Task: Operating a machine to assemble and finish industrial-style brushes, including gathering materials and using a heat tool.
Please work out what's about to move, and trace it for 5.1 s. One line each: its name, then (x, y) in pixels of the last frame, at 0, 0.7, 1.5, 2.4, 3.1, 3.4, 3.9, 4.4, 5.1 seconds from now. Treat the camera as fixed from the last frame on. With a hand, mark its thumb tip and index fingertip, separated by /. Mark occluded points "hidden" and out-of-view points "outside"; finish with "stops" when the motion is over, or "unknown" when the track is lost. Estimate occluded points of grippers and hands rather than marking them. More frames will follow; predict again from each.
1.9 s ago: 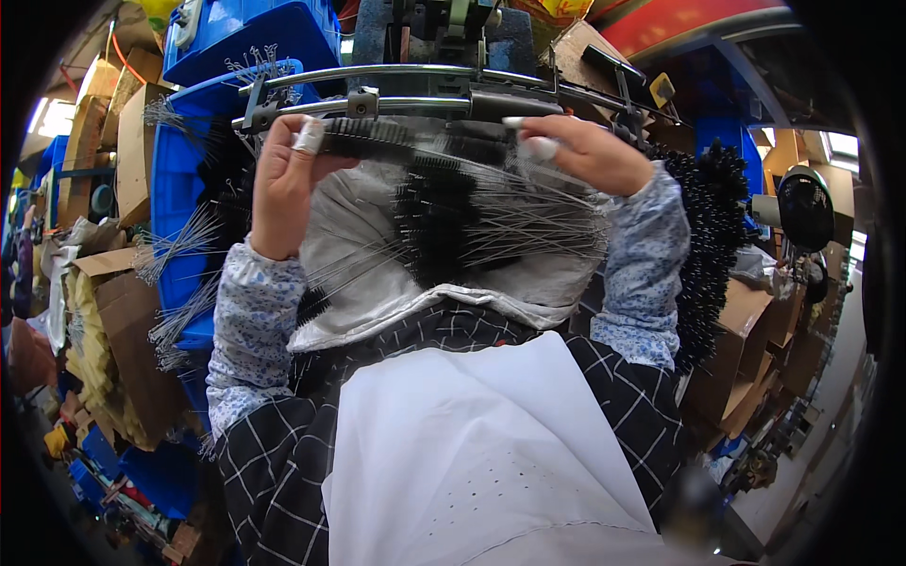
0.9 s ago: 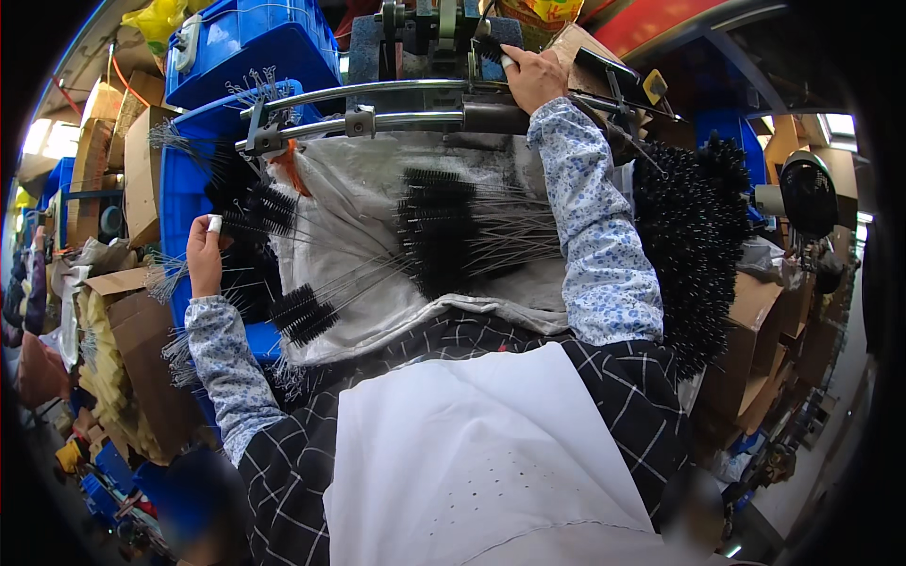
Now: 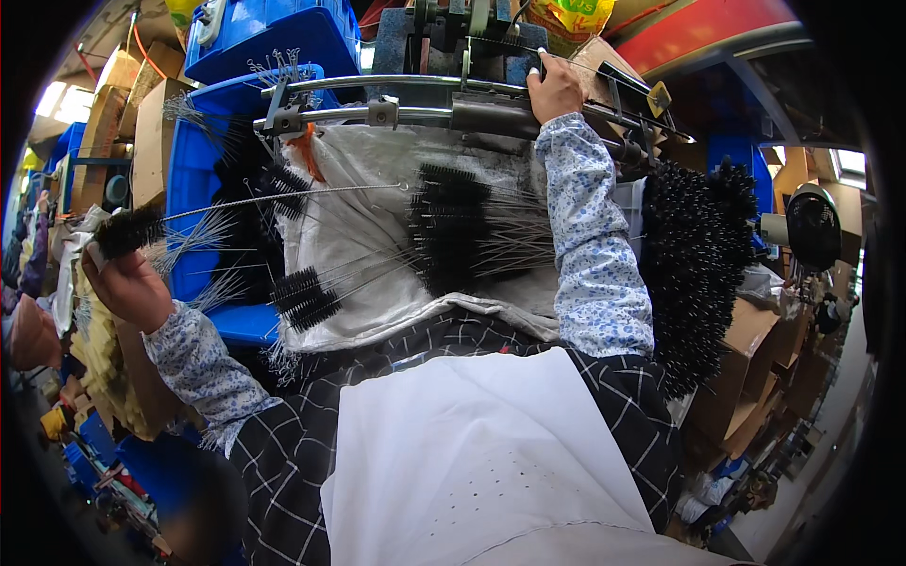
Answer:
black bristle brush with wire stem: (507, 42) (527, 46) hidden hidden hidden hidden hidden hidden hidden
black bristle brush with wire stem: (139, 228) (155, 201) (408, 133) (512, 50) (502, 43) (470, 45) (518, 48) (495, 101) hidden
black bristle brush with wire stem: hidden hidden hidden (244, 195) (134, 220) (141, 202) (184, 159) (385, 112) (503, 49)
left hand: (118, 242)/(104, 234) (118, 223)/(111, 208) (348, 136)/(356, 131) (207, 180)/(211, 178) (105, 216)/(90, 215) (114, 206)/(98, 202) (129, 166)/(135, 155) (336, 82)/(346, 91) (275, 151)/(279, 147)
right hand: (533, 72)/(542, 53) (548, 70)/(555, 55) (457, 133)/(456, 116) (534, 65)/(525, 49) (531, 71)/(540, 52) (495, 63)/(503, 46) (558, 63)/(562, 53) (566, 123)/(556, 103) (523, 62)/(519, 47)

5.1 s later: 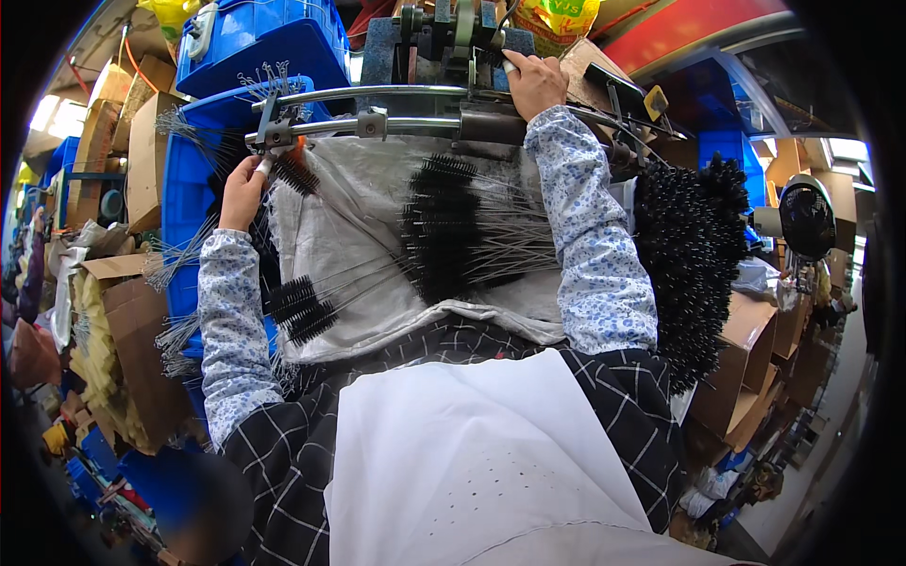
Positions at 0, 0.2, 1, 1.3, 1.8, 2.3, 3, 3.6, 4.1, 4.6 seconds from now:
black bristle brush with wire stem: (490, 55) (490, 53) (502, 51) (484, 51) (472, 53) (513, 52) hidden hidden hidden hidden
black bristle brush with wire stem: (294, 174) (298, 174) (150, 202) (107, 260) (132, 238) (258, 149) (500, 64) (495, 57) (492, 57) (508, 54)
black bristle brush with wire stem: hidden hidden hidden hidden hidden hidden hidden hidden (288, 264) (270, 259)
small bunch of black brushes: (303, 308) (303, 308) (303, 308) (303, 308) (303, 308) (303, 308) (303, 297) (284, 255) (289, 264) (289, 264)
left hand: (267, 165)/(271, 160) (271, 162)/(275, 156) (124, 211)/(120, 197) (77, 277)/(70, 264) (93, 253)/(89, 240) (194, 146)/(194, 128) (318, 320)/(320, 276) (294, 273)/(248, 251) (252, 263)/(251, 264) (222, 251)/(227, 252)
right hand: (510, 68)/(505, 53) (510, 66)/(505, 52) (530, 79)/(543, 58) (512, 74)/(520, 55) (504, 73)/(509, 54) (573, 71)/(574, 64) (518, 72)/(517, 59) (514, 69)/(510, 55) (515, 70)/(505, 54) (536, 79)/(554, 57)

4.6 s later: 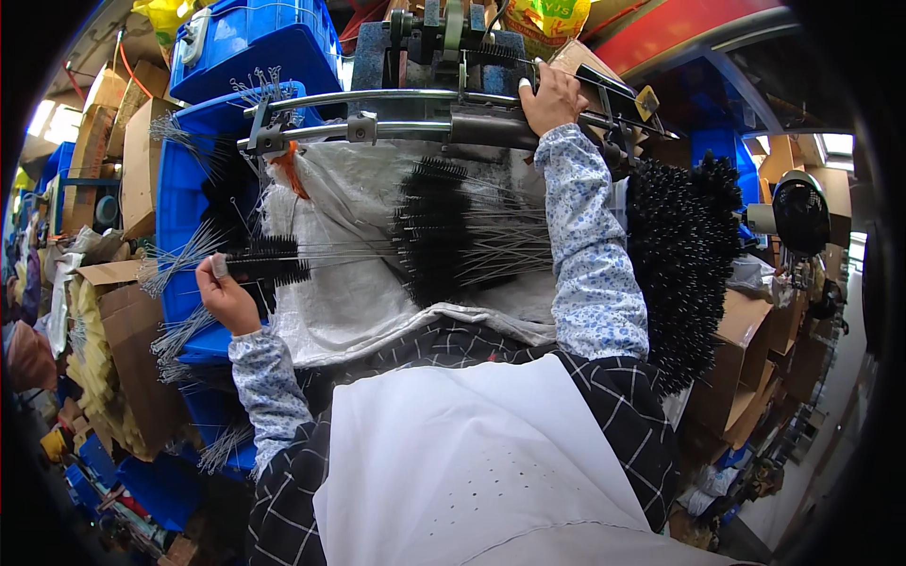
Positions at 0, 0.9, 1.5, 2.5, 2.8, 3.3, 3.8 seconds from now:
black bristle brush with wire stem: (498, 57) (465, 58) (508, 67) hidden hidden hidden hidden
black bristle brush with wire stem: (263, 265) (186, 266) (330, 165) (480, 55) (498, 57) (455, 56) (491, 56)
black bristle brush with wire stem: hidden hidden hidden (252, 254) (150, 263) (138, 297) (177, 246)
left hand: (216, 257)/(221, 258) (136, 281)/(138, 269) (271, 150)/(286, 149) (215, 240)/(217, 243) (117, 268)/(112, 262) (122, 297)/(106, 294) (140, 257)/(126, 248)
right hand: (526, 81)/(544, 59) (499, 76)/(503, 58) (570, 95)/(562, 84) (518, 70)/(495, 46) (528, 83)/(541, 63) (487, 74)/(493, 55) (520, 77)/(526, 61)

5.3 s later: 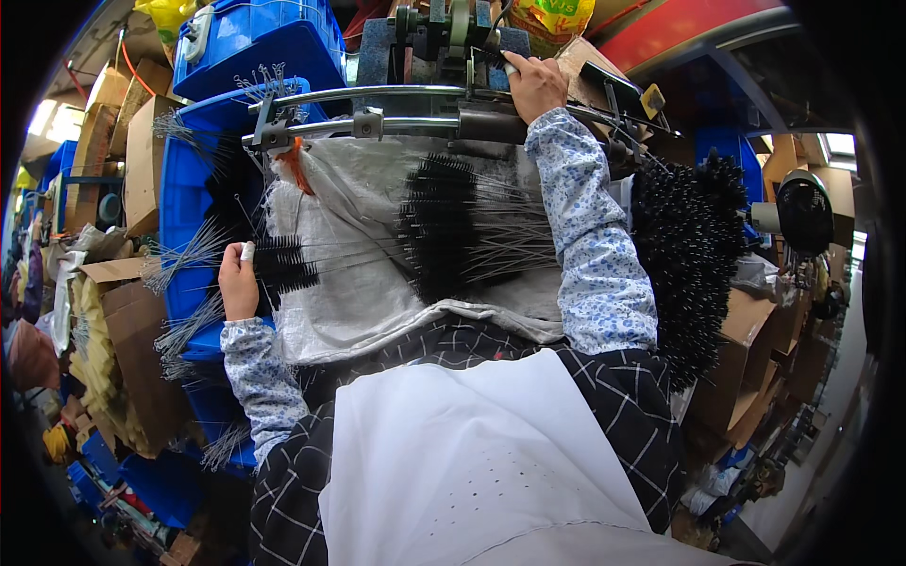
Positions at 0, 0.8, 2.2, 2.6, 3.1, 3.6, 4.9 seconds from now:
black bristle brush with wire stem: (488, 57) (485, 53) (500, 52) (519, 62) hidden hidden hidden
black bristle brush with wire stem: (280, 252) (144, 277) (170, 233) (322, 153) (498, 62) (489, 56) (447, 53)
black bristle brush with wire stem: hidden hidden hidden hidden (283, 262) (278, 259) (143, 285)
left hand: (248, 245)/(248, 248) (127, 282)/(114, 280) (138, 248)/(129, 236) (260, 138)/(273, 137) (244, 221)/(238, 213) (243, 255)/(245, 261) (127, 283)/(115, 288)
right hand: (511, 70)/(504, 54) (515, 64)/(499, 42) (538, 67)/(542, 57) (579, 92)/(572, 80) (511, 74)/(510, 61) (509, 69)/(505, 55) (480, 68)/(486, 52)

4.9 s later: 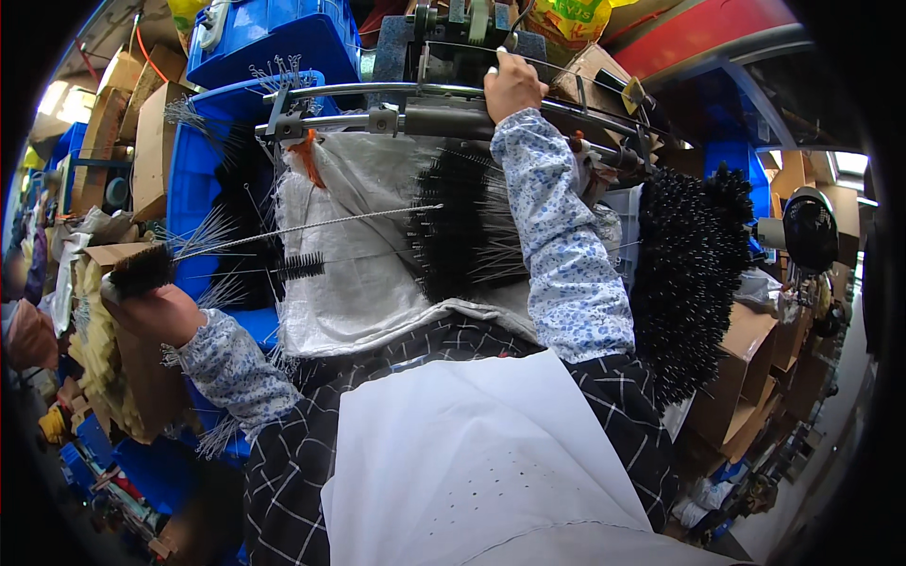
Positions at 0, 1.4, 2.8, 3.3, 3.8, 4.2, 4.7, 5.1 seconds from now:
black bristle brush with wire stem: (149, 269) (509, 71) (513, 60) (505, 55) (511, 57) (482, 55) (508, 55) (525, 57)
black bristle brush with wire stem: (302, 266) (302, 266) (189, 275) (187, 269) (180, 250) (159, 278) (187, 248) (336, 167)
left hand: (132, 267)/(120, 270) (285, 199)/(288, 197) (157, 287)/(149, 277) (160, 274)/(143, 272) (146, 257)/(135, 250) (137, 283)/(120, 276) (136, 261)/(143, 246) (268, 155)/(274, 150)
right hand: (496, 70)/(503, 54) (516, 83)/(516, 72) (540, 77)/(532, 58) (543, 70)/(522, 49) (542, 81)/(551, 63) (512, 76)/(520, 57) (535, 80)/(543, 62) (588, 80)/(584, 74)

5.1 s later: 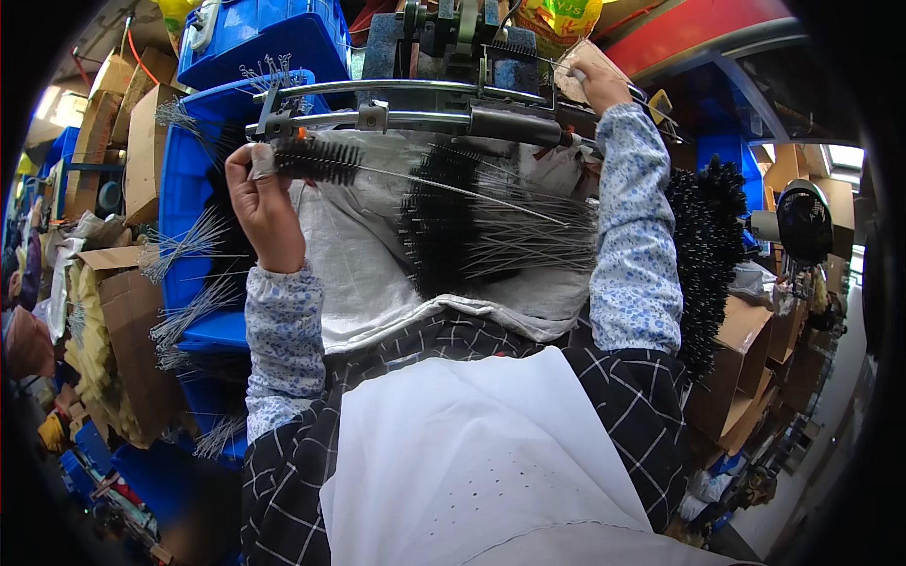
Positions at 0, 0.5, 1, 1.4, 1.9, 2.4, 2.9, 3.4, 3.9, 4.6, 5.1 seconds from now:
black bristle brush with wire stem: (324, 161) (504, 74) (504, 55) (495, 48) (509, 51) (471, 52) (500, 55) (547, 65) hidden hidden hidden
large bundle of black wire-stem brushes: (459, 221) (459, 221) (459, 221) (459, 221) (459, 221) (459, 221) (459, 221) (459, 221) (518, 235) (558, 327) (545, 335)
left hand: (258, 153)/(264, 148) (461, 137)/(453, 130) (505, 197)/(493, 172) (501, 216)/(484, 198) (498, 213)/(484, 197) (492, 216)/(482, 197) (492, 217)/(487, 190) (450, 250)/(446, 200) (515, 240)/(517, 178) (514, 319)/(549, 281) (513, 330)/(530, 315)
right hand: (579, 74)/(574, 69) (508, 101)/(509, 89) (519, 73)/(516, 57) (527, 68)/(509, 50) (536, 80)/(546, 60) (501, 72)/(509, 51) (528, 77)/(534, 59) (587, 89)/(584, 80) (537, 279)/(528, 282) (550, 317)/(549, 292) (645, 379)/(660, 361)

